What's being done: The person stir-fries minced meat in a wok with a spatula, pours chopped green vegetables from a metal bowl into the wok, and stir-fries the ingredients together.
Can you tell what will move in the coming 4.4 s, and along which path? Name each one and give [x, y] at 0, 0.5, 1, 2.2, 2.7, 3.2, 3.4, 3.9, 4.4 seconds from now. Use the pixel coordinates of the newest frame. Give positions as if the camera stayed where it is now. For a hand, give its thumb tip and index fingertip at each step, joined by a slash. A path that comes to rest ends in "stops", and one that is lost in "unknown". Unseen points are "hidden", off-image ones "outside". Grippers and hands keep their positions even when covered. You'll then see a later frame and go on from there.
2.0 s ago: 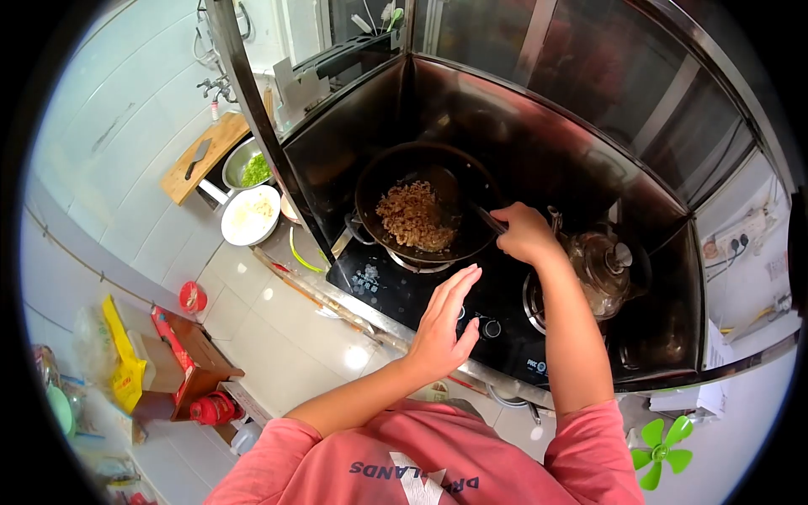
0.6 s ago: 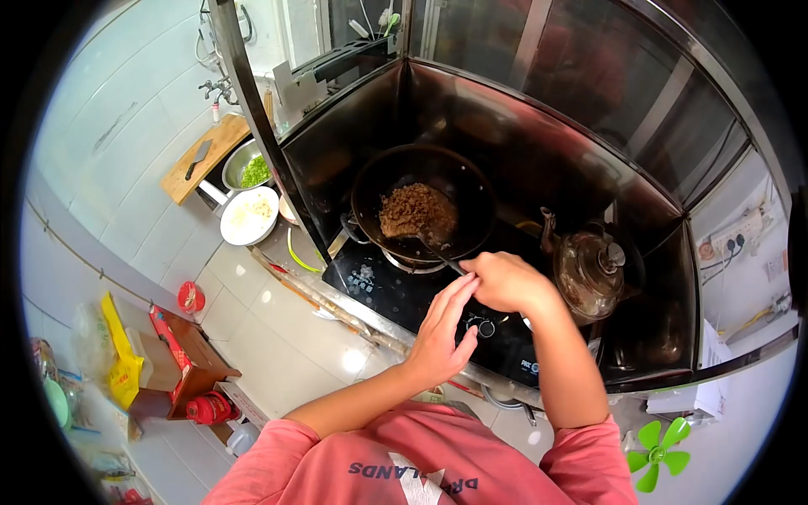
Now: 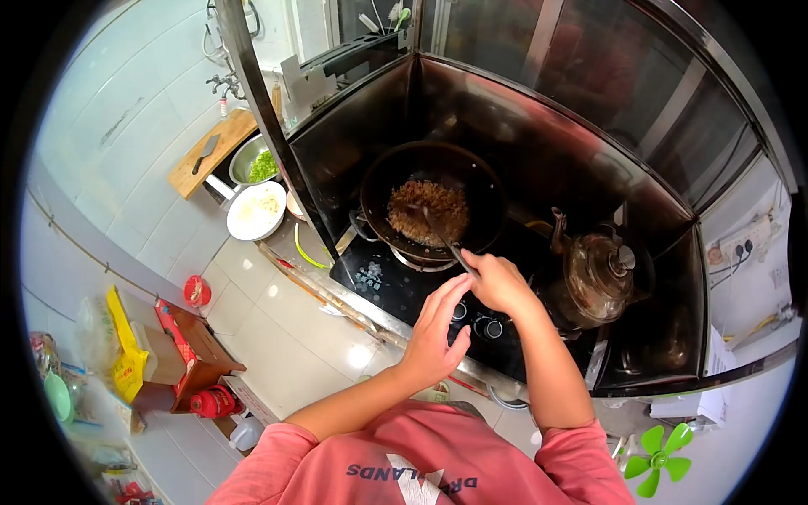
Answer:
metal spatula: [448, 242] [471, 230] [446, 255] [450, 240] [461, 248] [462, 251] [450, 259] [502, 238] [485, 211]
left hand: [466, 328]/[470, 283] [465, 329]/[471, 285] [473, 330]/[479, 284] [471, 337]/[479, 294] [473, 336]/[481, 294] [474, 334]/[481, 291] [482, 335]/[490, 289] [480, 335]/[489, 290] [470, 332]/[477, 286]
right hand: [472, 278]/[471, 253] [484, 270]/[485, 244] [480, 300]/[481, 283] [468, 271]/[480, 266] [485, 285]/[494, 277] [485, 289]/[494, 281] [484, 296]/[491, 290] [511, 264]/[520, 263] [498, 236]/[504, 232]

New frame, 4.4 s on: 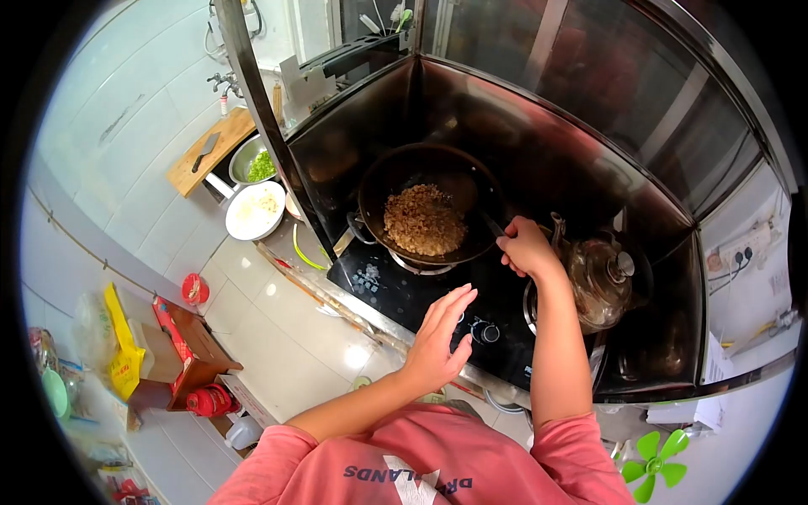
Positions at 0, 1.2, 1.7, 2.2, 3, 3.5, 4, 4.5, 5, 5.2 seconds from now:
metal spatula: [484, 216] [474, 263] [490, 230] [454, 226] [456, 243] [483, 245] [458, 247] [456, 242] [481, 238] [469, 238]
left hand: [466, 338]/[474, 292] [479, 345]/[490, 302] [470, 345]/[482, 302] [465, 330]/[476, 286] [481, 334]/[492, 293] [487, 339]/[500, 299] unknown
right hand: [496, 241]/[502, 237] [521, 284]/[515, 274] [516, 251]/[519, 259] [485, 258]/[477, 247] [507, 280]/[487, 253] [526, 278]/[513, 257] [493, 284]/[487, 257] [490, 280]/[482, 260] [501, 269]/[500, 252] [485, 266]/[483, 253]

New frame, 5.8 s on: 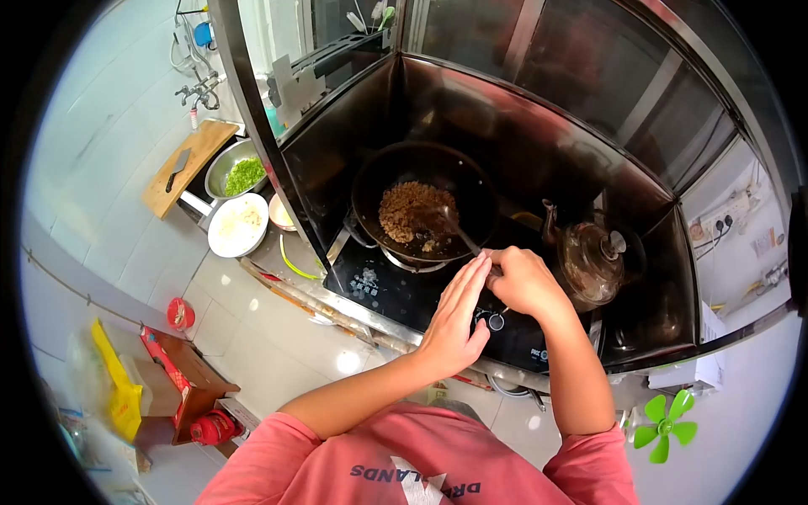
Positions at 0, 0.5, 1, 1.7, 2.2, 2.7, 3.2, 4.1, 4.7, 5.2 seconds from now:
metal spatula: [458, 231] [472, 248] [489, 251] [459, 257] [483, 234] [489, 220] [462, 233] [476, 237] stops
left hand: [481, 321]/[489, 261] [511, 322]/[519, 263] [523, 319]/[529, 262] [508, 319]/[516, 263] [510, 328]/[527, 279] [518, 319]/[521, 269] [516, 316]/[510, 268] [523, 325]/[512, 281] stops
right hand: [494, 276]/[488, 262] [530, 292]/[512, 273] [541, 286]/[530, 273] [502, 299]/[500, 298] [496, 282]/[495, 266] [500, 260]/[497, 255] [479, 270]/[481, 251] [489, 284]/[494, 264] [488, 284]/[496, 270] [497, 281]/[500, 273]

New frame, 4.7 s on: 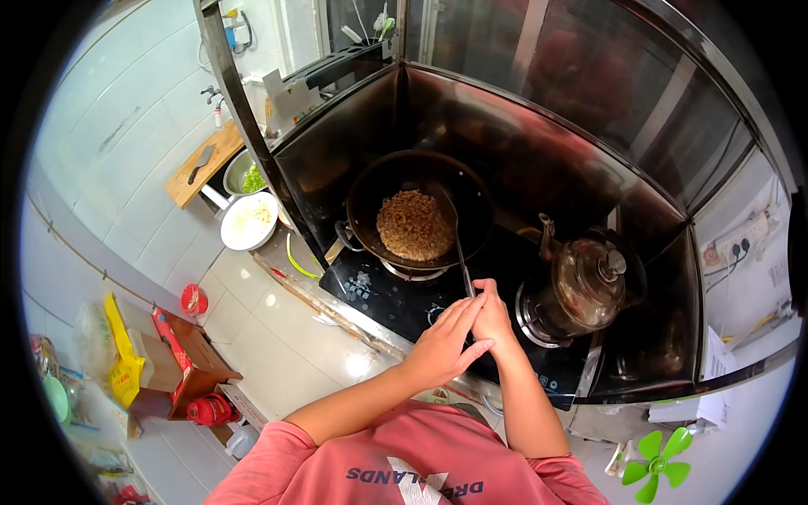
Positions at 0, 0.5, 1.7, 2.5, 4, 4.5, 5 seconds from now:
metal spatula: [460, 249] [458, 249] [447, 265] [439, 252] [439, 222] [427, 250] [479, 273]
left hand: [490, 344]/[482, 296] [489, 343]/[479, 293] [494, 347]/[485, 294] [477, 327]/[468, 283] [457, 295]/[445, 263] [447, 300]/[442, 274] [491, 317]/[489, 284]
right hand: [467, 297]/[479, 283] [474, 293]/[480, 286] [471, 315]/[473, 308] [463, 299]/[469, 287] [448, 251]/[454, 240] [474, 289]/[458, 270] [537, 310]/[516, 294]

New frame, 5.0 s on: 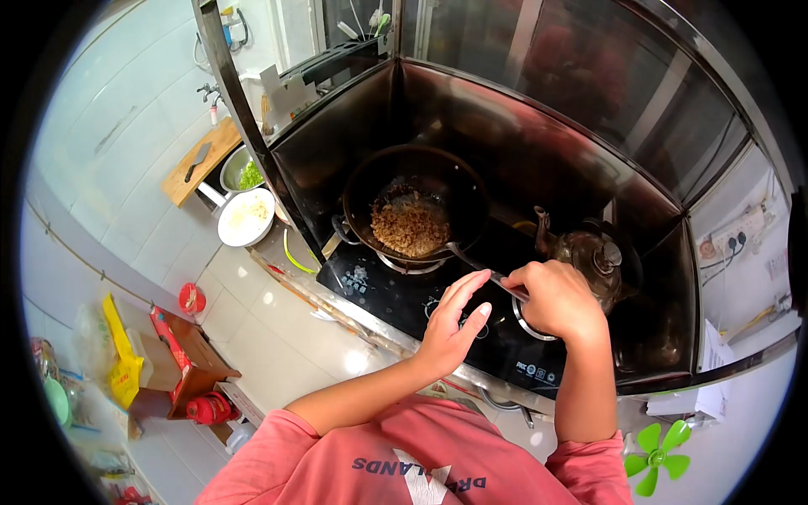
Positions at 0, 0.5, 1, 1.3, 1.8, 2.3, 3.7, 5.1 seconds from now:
metal spatula: [475, 264] [455, 246] [456, 232] [482, 236] [434, 212] [450, 212] [448, 226] [474, 233]
left hand: [487, 307]/[485, 275] [470, 303]/[467, 269] [479, 296]/[472, 258] [501, 294]/[495, 257] [475, 281]/[464, 244] [477, 286]/[469, 250] [477, 304]/[476, 266] [480, 306]/[478, 266]
right hand: [533, 300]/[512, 284] [497, 284]/[480, 262] [481, 263]/[478, 241] [502, 262]/[497, 263] [449, 247]/[445, 230] [472, 255]/[465, 227] [461, 253]/[461, 238] [497, 258]/[493, 252]

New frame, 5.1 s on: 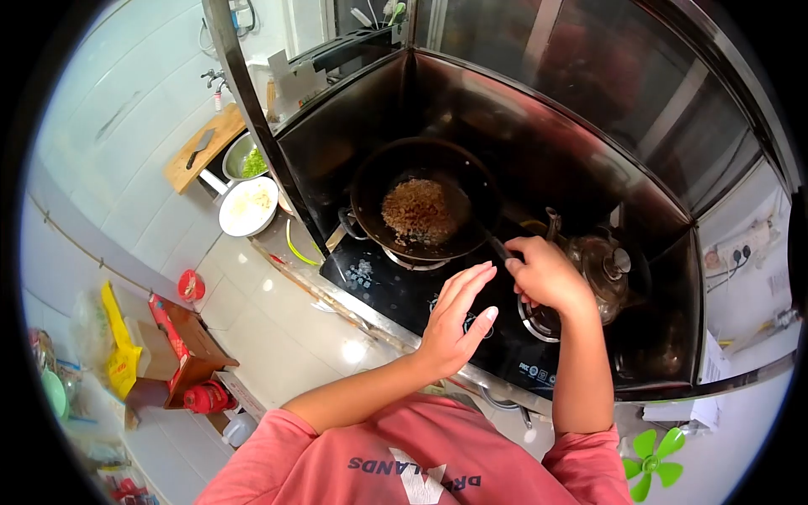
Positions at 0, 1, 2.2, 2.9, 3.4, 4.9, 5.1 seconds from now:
metal spatula: [486, 234] [458, 254] [458, 235] [435, 248] stops
metal bowl of chopped green vegetables: [247, 159] [247, 159] [247, 159] [247, 159] [247, 159] [215, 288] [245, 338]
right hand: [511, 262]/[506, 255] [520, 304]/[501, 277] [491, 287]/[483, 258] [229, 284]/[237, 274] [261, 171]/[273, 171] [227, 333]/[253, 316] [238, 408]/[263, 400]

